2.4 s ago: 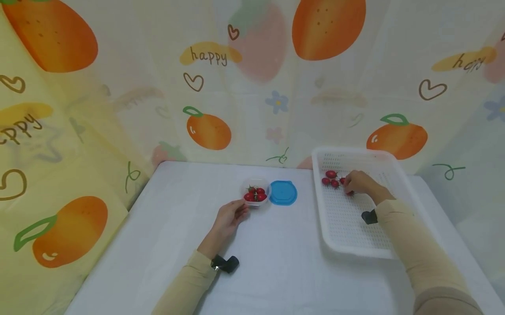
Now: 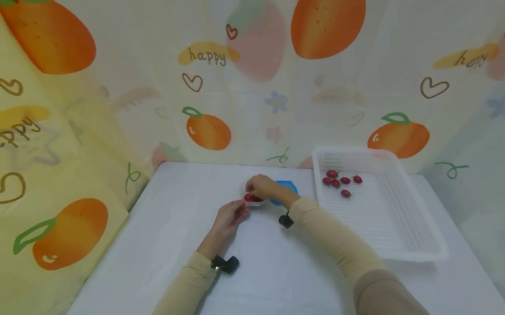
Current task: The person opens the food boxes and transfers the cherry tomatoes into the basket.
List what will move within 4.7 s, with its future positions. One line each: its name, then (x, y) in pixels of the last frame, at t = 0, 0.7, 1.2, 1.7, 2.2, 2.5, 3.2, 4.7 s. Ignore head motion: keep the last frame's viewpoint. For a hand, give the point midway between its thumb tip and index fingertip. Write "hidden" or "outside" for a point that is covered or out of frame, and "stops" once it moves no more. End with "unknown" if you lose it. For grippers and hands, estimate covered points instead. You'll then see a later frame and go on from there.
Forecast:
red cherry tomato: hidden hidden hidden hidden hidden hidden (249, 197) (262, 178)
right hand: (244, 193) (246, 198) (246, 198) (245, 198) (243, 194) (246, 194) (244, 198) (256, 178)

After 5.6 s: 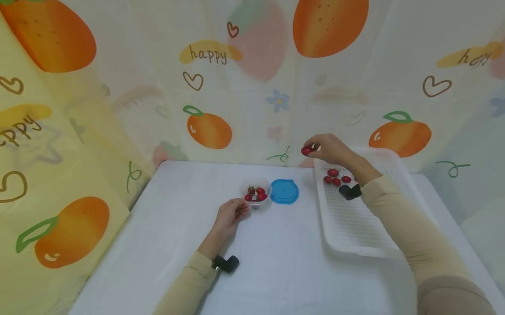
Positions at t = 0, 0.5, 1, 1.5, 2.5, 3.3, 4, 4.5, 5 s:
red cherry tomato: (306, 151) (336, 154) (357, 165) (367, 178) (376, 182) stops
right hand: (302, 152) (331, 154) (351, 165) (362, 179) (351, 164) (301, 157) (266, 169) (253, 183) (252, 195)

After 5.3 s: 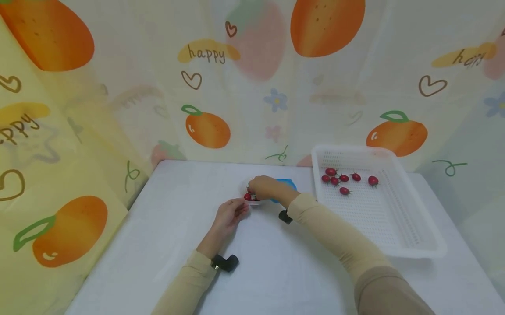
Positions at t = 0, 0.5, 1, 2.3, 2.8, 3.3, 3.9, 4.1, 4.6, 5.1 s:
red cherry tomato: (259, 196) (256, 196) (254, 195) (257, 177) (284, 161) (325, 164) (355, 183) (356, 187) (359, 184) (359, 184)
right hand: (252, 195) (249, 197) (249, 196) (252, 178) (279, 162) (320, 164) (344, 182) (346, 186) (347, 180) (322, 161)

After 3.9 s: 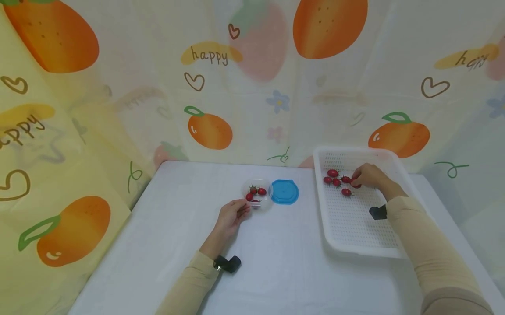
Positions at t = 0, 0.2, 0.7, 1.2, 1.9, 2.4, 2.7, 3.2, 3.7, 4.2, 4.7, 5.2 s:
right hand: (346, 183) (348, 187) (349, 181) (324, 162) (276, 165) (257, 182) (251, 192) (249, 200) (248, 202) (249, 201) (253, 194) (259, 183)

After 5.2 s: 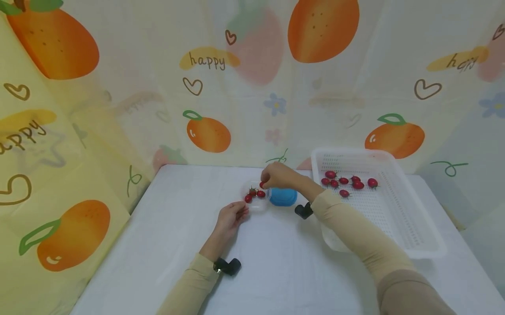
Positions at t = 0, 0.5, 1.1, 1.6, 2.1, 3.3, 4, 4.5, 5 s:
red cherry tomato: (263, 185) (281, 164) (316, 162) (327, 179) (327, 191) stops
right hand: (257, 185) (276, 165) (311, 161) (322, 179) (320, 192) (291, 161) (257, 178) (250, 187) (247, 193)

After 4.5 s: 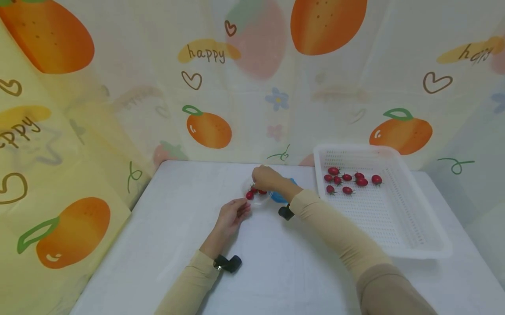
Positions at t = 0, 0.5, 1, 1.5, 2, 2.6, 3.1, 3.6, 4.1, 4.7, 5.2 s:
red cherry tomato: (263, 192) hidden hidden hidden hidden (267, 171) (294, 159) (319, 157) (342, 168) (358, 191) (358, 195)
right hand: (251, 184) (248, 190) (249, 193) (248, 193) (253, 189) (262, 177) (286, 162) (312, 158) (333, 171) (348, 189) (348, 191)

